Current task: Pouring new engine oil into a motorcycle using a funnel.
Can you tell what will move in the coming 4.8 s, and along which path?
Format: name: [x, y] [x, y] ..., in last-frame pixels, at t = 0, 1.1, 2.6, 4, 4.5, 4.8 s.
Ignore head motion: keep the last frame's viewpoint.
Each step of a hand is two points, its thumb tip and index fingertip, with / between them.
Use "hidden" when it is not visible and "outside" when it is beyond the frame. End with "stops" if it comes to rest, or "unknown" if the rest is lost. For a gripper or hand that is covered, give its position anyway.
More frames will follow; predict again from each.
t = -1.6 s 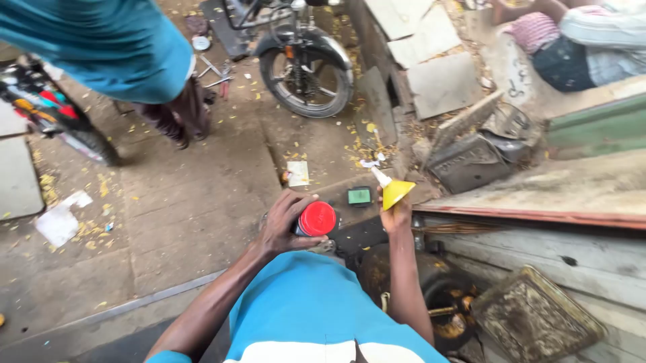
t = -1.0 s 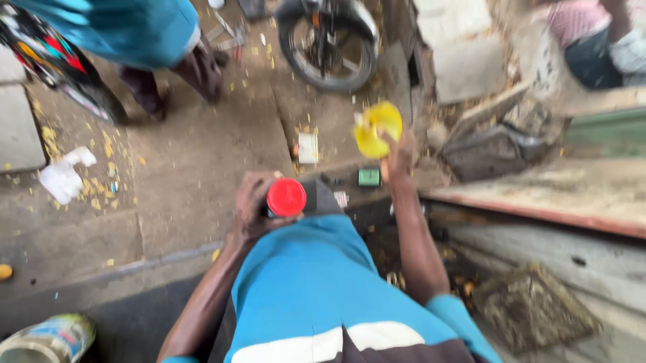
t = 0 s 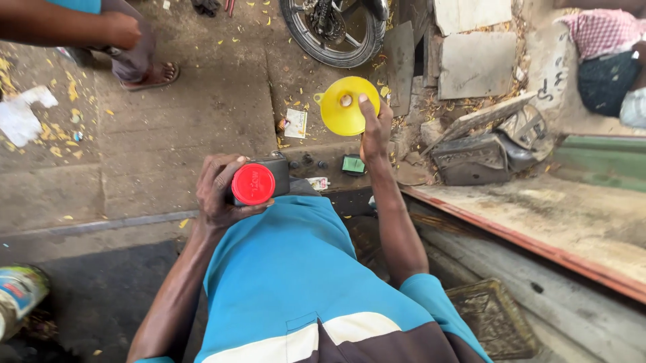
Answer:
grey engine oil bottle: [265, 179] [271, 163] [272, 178] [288, 175] [277, 172] [266, 169]
red bottle cap: [253, 185] [259, 169] [259, 177] [279, 170] [265, 170] [257, 164]
yellow funnel: [349, 106] [378, 106] [351, 120] [351, 117] [342, 122] [327, 123]
left hand: [275, 201]/[243, 160] [285, 189]/[250, 143] [283, 194]/[249, 154] [293, 192]/[269, 148] [283, 189]/[255, 148] [278, 184]/[244, 141]
right hand: [363, 98]/[354, 92] [401, 104]/[395, 96] [370, 107]/[353, 105] [367, 105]/[354, 103] [356, 109]/[349, 122] [335, 110]/[329, 117]

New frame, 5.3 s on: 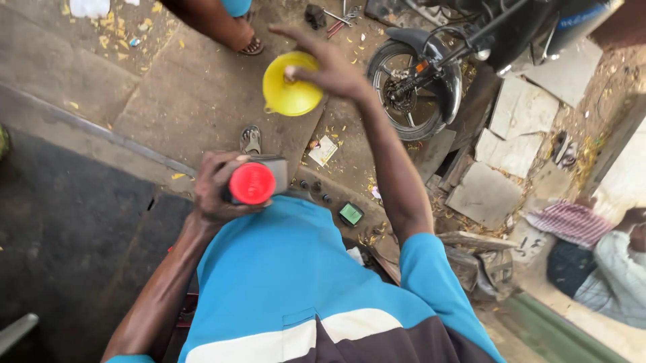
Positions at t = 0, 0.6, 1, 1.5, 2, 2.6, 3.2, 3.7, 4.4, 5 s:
grey engine oil bottle: [263, 178] [252, 173] [246, 181] [242, 191] [247, 193] [248, 190] [250, 189] [254, 188] [273, 184] [254, 178]
red bottle cap: [252, 184] [237, 184] [232, 191] [230, 202] [237, 204] [239, 202] [240, 201] [244, 199] [255, 191] [236, 181]
yellow funnel: [293, 84] [480, 136] [454, 162] [381, 132] [330, 128] [320, 126] [320, 130] [322, 135] [339, 148] [356, 160]
left hand: [271, 205]/[244, 161] [267, 196]/[222, 166] [263, 201]/[216, 173] [262, 210]/[212, 186] [269, 212]/[219, 188] [270, 209]/[221, 184] [271, 209]/[223, 183] [273, 209]/[227, 180] [283, 209]/[247, 167] [261, 208]/[233, 155]
right hand: [283, 76]/[275, 25] [459, 128]/[437, 122] [436, 171]/[433, 209] [361, 131]/[340, 74] [330, 122]/[326, 120] [320, 120]/[316, 119] [320, 124]/[317, 124] [322, 129]/[319, 128] [343, 144]/[339, 144] [364, 157]/[356, 158]

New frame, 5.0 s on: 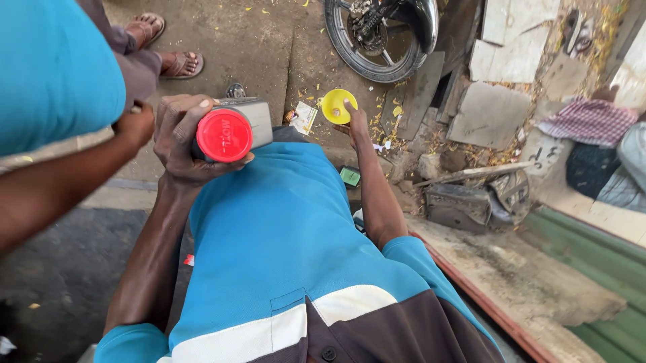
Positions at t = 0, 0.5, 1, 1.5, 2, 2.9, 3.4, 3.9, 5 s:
grey engine oil bottle: [242, 127] [253, 109] [286, 82] [257, 36] outside outside outside outside outside
red bottle cap: [224, 135] [233, 115] [269, 83] [236, 33] outside outside outside outside outside
yellow funnel: [339, 106] [347, 105] [357, 86] [342, 53] outside outside outside outside outside
left hand: [259, 158]/[211, 107] [267, 134]/[217, 82] [296, 106]/[258, 54] [264, 66]/outside [245, 4]/outside outside outside outside [179, 0]/outside
right hand: [346, 99]/[339, 105] [356, 98]/[344, 103] [361, 86]/[341, 90] [345, 63]/[334, 66] [312, 4]/outside outside outside outside [226, 43]/[272, 0]

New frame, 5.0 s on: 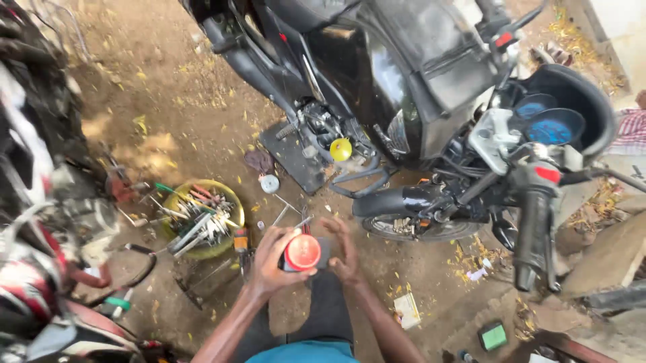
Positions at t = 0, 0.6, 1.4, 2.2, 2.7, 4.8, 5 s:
grey engine oil bottle: [307, 254] [305, 287] [322, 277] [322, 278] [330, 285] [358, 264] [360, 262]
red bottle cap: [303, 252] [303, 286] [305, 272] [299, 263] [251, 205] hidden hidden
left hand: [314, 274]/[294, 231] [313, 309]/[300, 261] [306, 276]/[313, 253] [311, 256]/[315, 245] [255, 204]/[254, 187] [188, 204]/[186, 212] [194, 200]/[175, 209]
right hand: [334, 271]/[338, 229] [297, 297]/[321, 261] [303, 282]/[331, 259] [309, 291]/[343, 267] [320, 304]/[359, 287] [354, 289]/[387, 261] [356, 288]/[391, 261]

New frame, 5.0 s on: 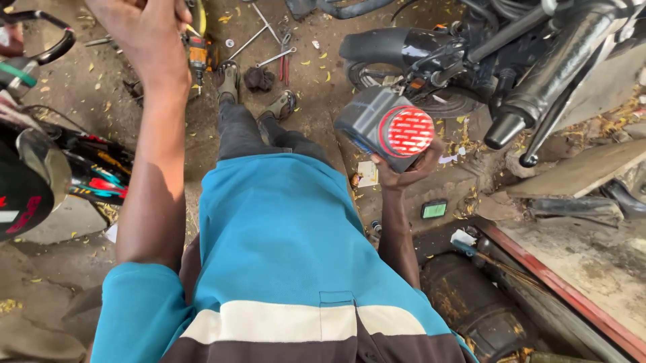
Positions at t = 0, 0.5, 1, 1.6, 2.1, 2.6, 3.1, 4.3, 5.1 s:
grey engine oil bottle: [386, 127] [351, 114] [287, 59] [256, 33] [231, 24] [231, 27] [251, 25] [253, 12] [254, 4]
orange and black impact driver: [198, 54] [198, 54] [198, 54] [198, 54] [232, 6] [245, 14] [357, 39] [387, 57] [404, 147]
left hand: outside [288, 73]/[277, 58] [280, 95]/[271, 31] [259, 89]/[254, 46] [257, 73]/[230, 49] [253, 74]/[225, 58] [265, 74]/[241, 53] [266, 65]/[243, 40] [266, 54]/[241, 27]
right hand: [373, 154]/[423, 134] [342, 142]/[383, 111] [297, 95]/[310, 48] [287, 64]/[269, 22] [245, 21]/[229, 13] [261, 22]/[245, 13] [360, 50]/[378, 32] [379, 52]/[404, 36] [331, 43]/[332, 30]

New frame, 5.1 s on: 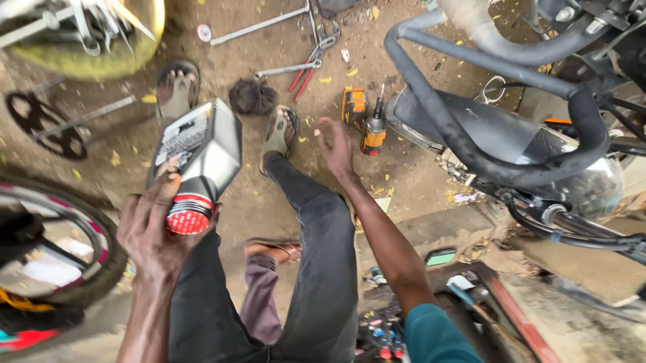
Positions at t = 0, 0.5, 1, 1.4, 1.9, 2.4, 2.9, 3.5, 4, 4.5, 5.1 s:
grey engine oil bottle: [198, 161] [214, 122] [246, 106] [323, 144] [369, 149] [379, 129] [397, 143] [380, 131] [380, 127] [375, 125] [374, 119]
red bottle cap: hidden hidden hidden hidden [381, 195] [366, 179] [379, 211] [356, 191] [364, 210] [364, 210] hidden
left hand: [214, 208]/[173, 179] [225, 176]/[196, 129] [249, 160]/[235, 96] [307, 171]/[324, 126] [380, 165]/[383, 132] [363, 112]/[364, 117] [393, 164]/[385, 156] [377, 128]/[403, 111] [377, 126]/[401, 106] [375, 126]/[396, 101] [375, 117]/[395, 89]
right hand: [321, 129]/[327, 115] [273, 96]/[271, 93] [280, 100]/[286, 83] [310, 152]/[337, 120] [352, 160]/[389, 152] [363, 142]/[400, 141] [359, 184]/[377, 183] [345, 188]/[348, 185] [363, 162]/[369, 157] [391, 126]/[405, 115] [391, 124]/[402, 111]

